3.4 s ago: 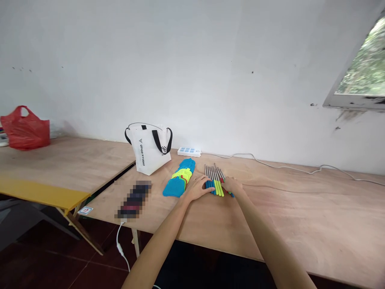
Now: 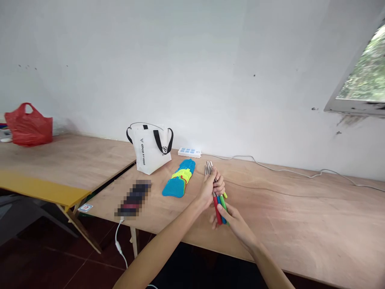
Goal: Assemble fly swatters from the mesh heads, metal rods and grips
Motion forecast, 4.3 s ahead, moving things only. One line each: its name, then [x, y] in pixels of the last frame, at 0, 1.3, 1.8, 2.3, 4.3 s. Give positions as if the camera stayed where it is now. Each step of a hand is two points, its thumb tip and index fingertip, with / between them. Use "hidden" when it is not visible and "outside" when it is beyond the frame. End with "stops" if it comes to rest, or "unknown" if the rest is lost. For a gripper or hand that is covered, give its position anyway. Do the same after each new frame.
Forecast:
bunch of red, blue and green grips: [221, 210] [233, 224] [233, 212] [227, 211] [222, 248]
bunch of metal rods: [212, 181] [229, 191] [225, 184] [221, 177] [199, 173]
right hand: [218, 205]/[213, 210] [233, 215]/[226, 223] [232, 206]/[225, 212] [224, 198]/[220, 209] [223, 237]/[224, 249]

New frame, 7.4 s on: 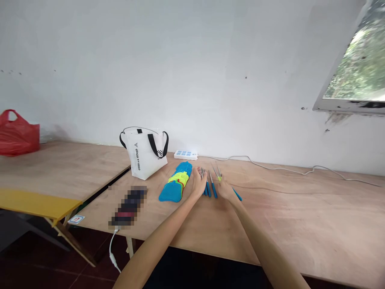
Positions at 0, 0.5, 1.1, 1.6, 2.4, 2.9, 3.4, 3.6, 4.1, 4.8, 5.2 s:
bunch of yellow grips: [220, 180] [216, 217] [214, 219] [213, 261] [241, 191] [245, 196] stops
bunch of blue grips: [210, 189] [210, 189] [210, 189] [210, 189] [210, 189] [205, 186] [211, 185] [214, 185] [215, 212] [217, 222] [218, 222]
bunch of metal rods: [216, 170] [211, 188] [209, 186] [178, 175] [198, 179] [203, 179] stops
bunch of metal rods: [208, 176] [208, 176] [208, 176] [208, 176] [208, 176] [204, 175] [210, 175] [210, 174] [209, 180] [219, 190] [217, 193]
left hand: [205, 172]/[201, 166] [227, 187]/[229, 182] [210, 172]/[211, 187] [180, 152]/[178, 163] [202, 170]/[199, 166] [197, 180]/[198, 175] [202, 184]/[202, 182] [204, 180]/[204, 177] [228, 183]/[225, 179] [228, 190]/[230, 185] [220, 189]/[225, 184]
right hand: [213, 183]/[215, 177] [210, 213]/[207, 213] [210, 205]/[207, 217] [204, 249]/[200, 270] [243, 186]/[243, 184] [203, 188]/[212, 181] [205, 191]/[209, 185] [212, 188]/[212, 188] [212, 210]/[209, 202] [211, 217]/[207, 217] [213, 217]/[207, 203]

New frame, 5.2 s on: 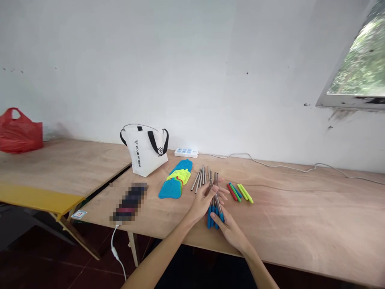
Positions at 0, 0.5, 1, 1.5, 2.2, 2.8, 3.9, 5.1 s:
bunch of blue grips: [215, 217] [215, 226] [212, 222] [216, 227] [213, 227] [194, 275] [252, 187] [246, 183]
bunch of metal rods: [214, 189] [209, 200] [215, 198] [214, 194] [210, 190] [206, 182] [219, 180] [216, 177]
left hand: [218, 185]/[225, 181] [218, 204]/[224, 209] [230, 201]/[233, 195] [219, 181]/[224, 191] [216, 175]/[212, 188] [212, 161]/[207, 170] [225, 175]/[220, 162] [240, 199]/[239, 194]
right hand: [212, 212]/[207, 199] [208, 218]/[203, 203] [208, 217]/[202, 218] [210, 215]/[205, 224] [208, 209]/[205, 220] [207, 244]/[191, 253] [249, 187]/[252, 183] [243, 186]/[243, 177]

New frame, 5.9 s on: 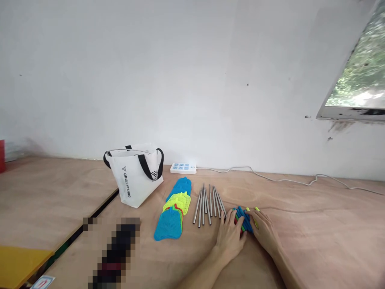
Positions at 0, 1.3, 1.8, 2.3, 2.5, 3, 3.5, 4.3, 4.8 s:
bunch of yellow grips: [252, 218] [259, 225] [259, 222] [261, 223] [259, 222] [266, 215] [246, 210] [246, 210] [245, 226]
bunch of blue grips: [244, 219] [247, 218] [246, 219] [246, 218] [246, 219] [246, 219] [243, 220] [260, 214] [263, 216]
left hand: [248, 234]/[245, 219] [252, 241]/[255, 230] [249, 236]/[249, 224] [243, 229]/[241, 222] [244, 227]/[240, 221] [243, 225]/[242, 218] [244, 228]/[241, 217] [230, 218]/[231, 214] [227, 220]/[228, 218]
right hand: [250, 218]/[244, 214] [253, 215]/[247, 209] [254, 217]/[249, 209] [259, 224]/[253, 213] [259, 222]/[253, 212] [265, 219]/[261, 206] [242, 210]/[235, 196] [248, 216]/[239, 200] [238, 219]/[235, 207]

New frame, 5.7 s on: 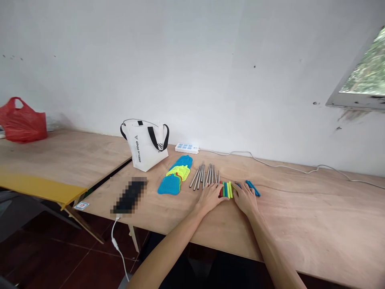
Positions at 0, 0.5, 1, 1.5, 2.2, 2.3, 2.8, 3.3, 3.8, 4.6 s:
bunch of blue grips: [248, 189] [244, 187] [239, 188] [239, 188] [242, 191] stops
bunch of metal rods: [197, 177] [197, 177] [197, 177] [197, 174] [203, 173] [203, 174] [205, 174] [204, 173] [204, 176] [204, 177]
left hand: [230, 199]/[224, 188] [228, 199]/[224, 192] [227, 197]/[224, 193] [215, 182]/[212, 179] [209, 184]/[205, 176] [211, 190]/[207, 178] [212, 190]/[209, 181] [208, 188]/[206, 179] [211, 191]/[207, 176] [211, 192]/[208, 179]
right hand: [236, 190]/[231, 183] [239, 189]/[243, 182] [236, 188]/[239, 183] [242, 187]/[239, 181] [219, 179]/[217, 178] [219, 180]/[216, 179] [219, 183]/[217, 179] [207, 176]/[206, 178] [209, 166]/[209, 165] [205, 167]/[208, 165]

